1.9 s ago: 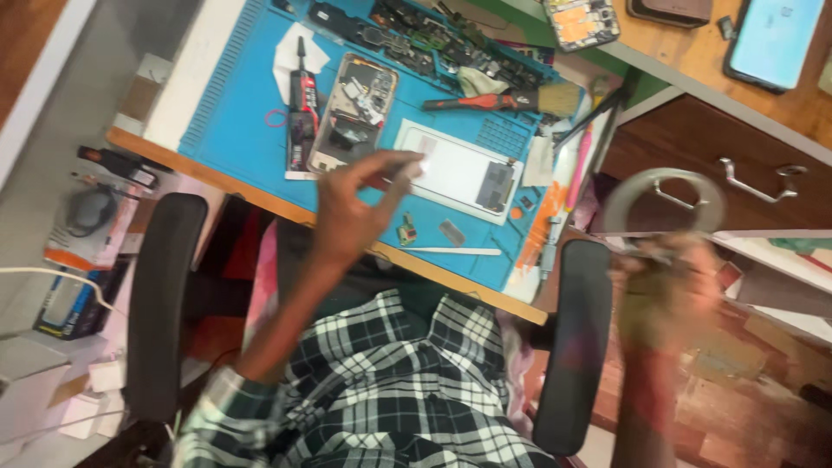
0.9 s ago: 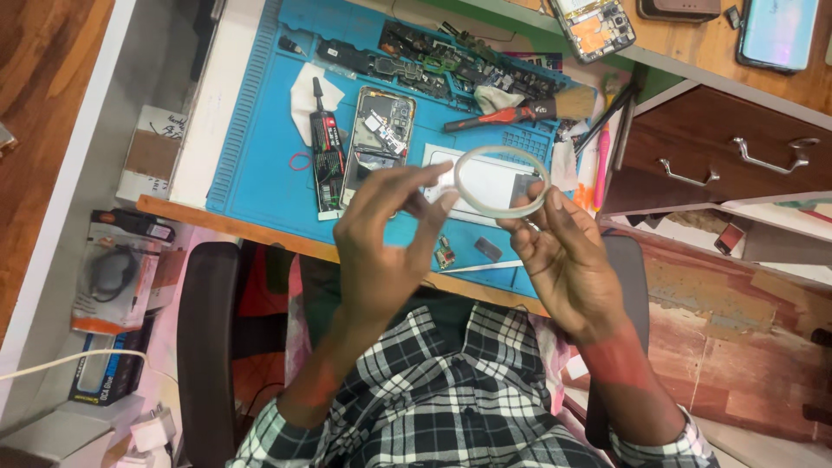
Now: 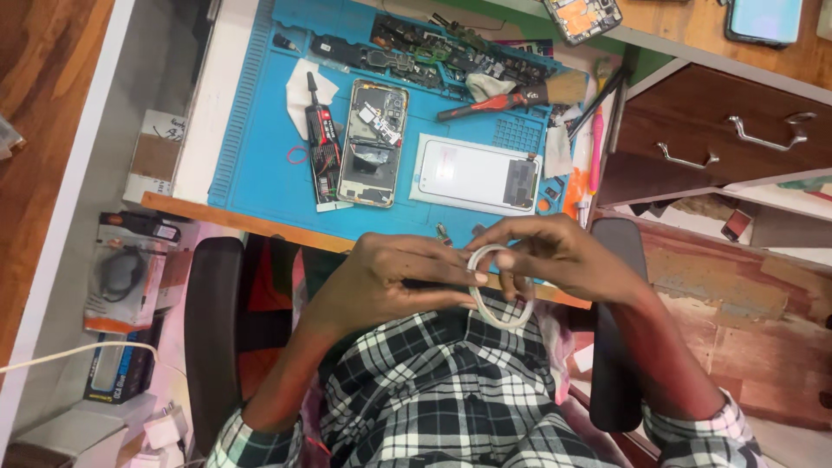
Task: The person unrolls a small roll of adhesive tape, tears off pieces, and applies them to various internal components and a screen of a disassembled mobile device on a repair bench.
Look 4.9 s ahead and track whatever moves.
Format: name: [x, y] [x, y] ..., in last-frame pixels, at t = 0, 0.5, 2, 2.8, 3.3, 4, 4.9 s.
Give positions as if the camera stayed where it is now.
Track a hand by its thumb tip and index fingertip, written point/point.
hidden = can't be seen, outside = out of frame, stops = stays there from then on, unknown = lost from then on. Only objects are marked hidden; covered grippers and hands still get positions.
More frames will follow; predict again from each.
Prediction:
thin adhesive tape roll: [501, 287] [491, 279] [479, 187] stops
left hand: [465, 307]/[475, 278] [440, 271]/[448, 257] [426, 175]/[428, 157] [424, 177]/[427, 158] [425, 175]/[425, 150] stops
right hand: [506, 246]/[477, 242] [489, 248]/[472, 251] [454, 158]/[459, 144] [452, 160]/[457, 144] [452, 160]/[456, 145] [453, 170]/[450, 158] [454, 171]/[451, 158]

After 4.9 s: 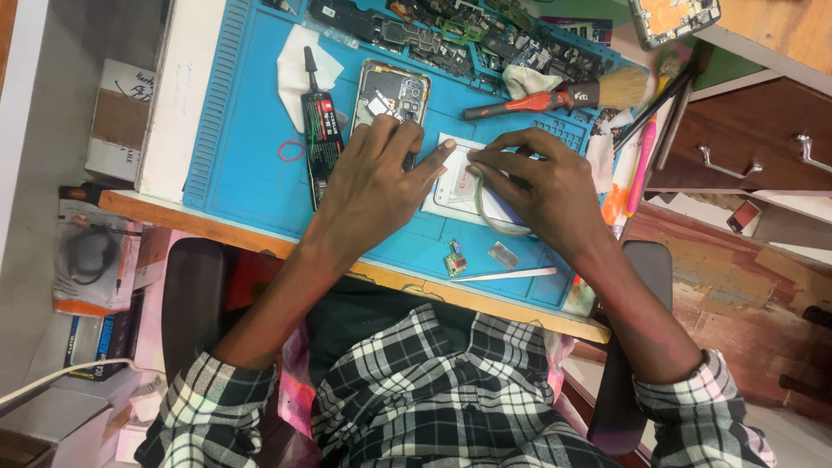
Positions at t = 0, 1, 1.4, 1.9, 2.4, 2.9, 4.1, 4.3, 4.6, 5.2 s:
thin adhesive tape roll: [510, 199] [510, 202] [521, 208] [520, 209] [528, 210] [530, 208] [559, 215] [559, 214] [554, 206] [562, 205]
left hand: [438, 173]/[450, 145] [449, 202]/[452, 147] [454, 227]/[446, 147] [455, 228]/[448, 147] [459, 206]/[461, 146] [457, 206]/[461, 146] [464, 219]/[471, 150] [463, 221]/[471, 151] [483, 232]/[489, 156] [484, 233]/[495, 157]
right hand: [479, 172]/[477, 155] [476, 175]/[479, 151] [493, 176]/[492, 162] [492, 182]/[487, 164] [501, 179]/[502, 160] [502, 183]/[500, 167] [522, 193]/[511, 172] [521, 193]/[508, 173] [524, 186]/[513, 167] [635, 158]/[640, 98]

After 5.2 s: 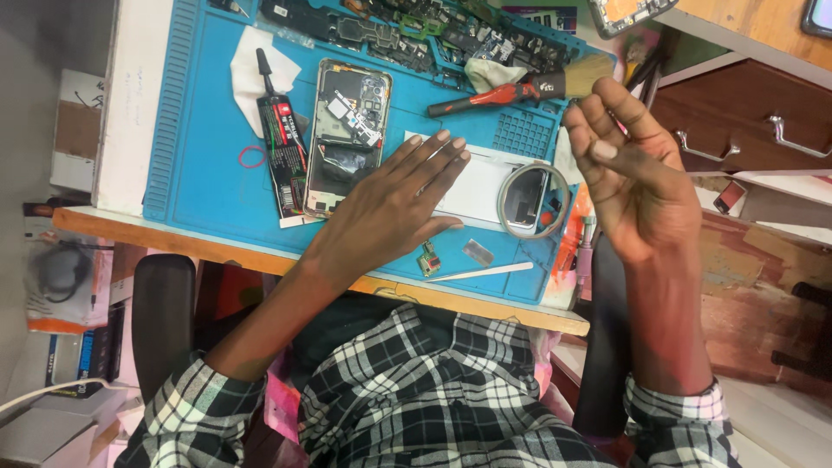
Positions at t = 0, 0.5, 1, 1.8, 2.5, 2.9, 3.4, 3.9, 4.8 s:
thin adhesive tape roll: [533, 200] [533, 200] [533, 200] [556, 195] [563, 198] [564, 199] [564, 200] [564, 199] [573, 209]
left hand: [459, 231]/[464, 155] [459, 231]/[465, 154] [458, 230]/[463, 155] [457, 227]/[462, 154] [458, 226]/[462, 153] [459, 226]/[462, 151] [457, 225]/[462, 152] [457, 225]/[463, 151] [475, 223]/[485, 151]
right hand: [601, 150]/[604, 90] [613, 162]/[620, 120] [559, 158]/[564, 136] [524, 183]/[511, 158] [520, 192]/[503, 165] stops

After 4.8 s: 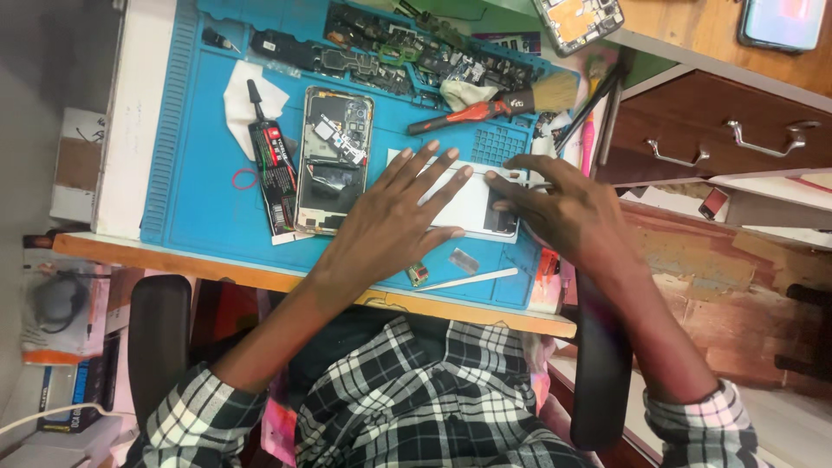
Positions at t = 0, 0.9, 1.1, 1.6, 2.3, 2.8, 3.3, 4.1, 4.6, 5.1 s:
thin adhesive tape roll: [554, 218] [556, 220] [554, 220] [554, 219] [558, 219] [559, 220] [554, 221] [605, 237] [553, 277] [590, 255]
white-backed phone screen: [462, 202] [462, 202] [462, 202] [462, 202] [462, 202] [462, 202] [462, 202] [462, 202] [463, 189] [446, 159]
left hand: [462, 237]/[466, 169] [454, 237]/[439, 165] [473, 241]/[468, 169] [468, 240]/[464, 168] [502, 178]/[480, 209] [508, 185]/[483, 209] [504, 184]/[480, 204] [505, 173]/[483, 195] [486, 213]/[484, 165] [455, 166]/[432, 123]
right hand: [508, 208]/[487, 178] [509, 211]/[498, 185] [510, 210]/[503, 179] [521, 209]/[505, 186] [535, 188]/[541, 180] [534, 193]/[540, 187] [528, 197]/[536, 185] [591, 214]/[595, 200] [542, 268]/[541, 246] [583, 245]/[584, 221]

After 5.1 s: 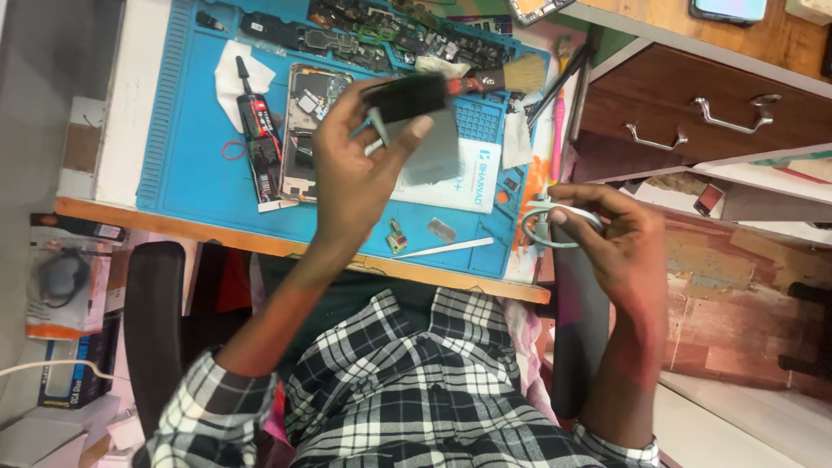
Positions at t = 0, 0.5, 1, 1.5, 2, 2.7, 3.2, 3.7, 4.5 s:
thin adhesive tape roll: [562, 225] [539, 219] [540, 223] [539, 222] [512, 232] [434, 177] [424, 174] stops
white-backed phone screen: [416, 127] [433, 161] [437, 169] [437, 172] [421, 171] stops
left hand: [422, 132]/[400, 91] [404, 155]/[382, 119] [387, 143]/[352, 99] [437, 206]/[445, 170] [460, 227]/[462, 209] [365, 137]/[363, 129] [369, 144]/[368, 138] [368, 145]/[366, 139] [374, 163]/[378, 140]
right hand: [554, 215]/[555, 192] [534, 213]/[537, 188] [539, 212]/[540, 192] [547, 205]/[545, 189] [502, 224]/[498, 205] [408, 146]/[410, 130] [396, 143]/[397, 125] [394, 145]/[395, 127] [398, 161]/[393, 124]

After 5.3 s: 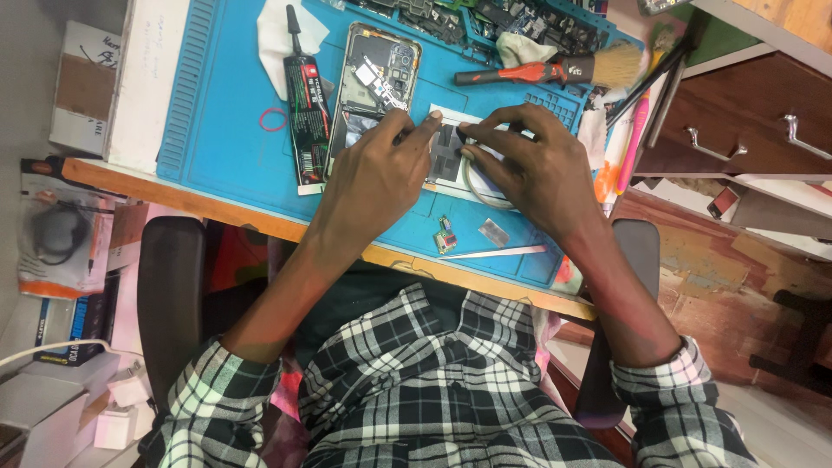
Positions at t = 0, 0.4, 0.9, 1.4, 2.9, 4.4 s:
thin adhesive tape roll: [495, 173] [495, 173] [494, 173] [494, 172] [505, 174] [512, 178]
left hand: [428, 146]/[435, 114] [428, 145]/[435, 115] [444, 161]/[453, 119] [440, 150]/[438, 119] [458, 202]/[454, 119] [455, 195]/[464, 126]
right hand: [467, 154]/[464, 131] [468, 155]/[465, 132] [466, 154]/[462, 131] [464, 156]/[462, 126] [483, 149]/[481, 125] [487, 165]/[483, 134]

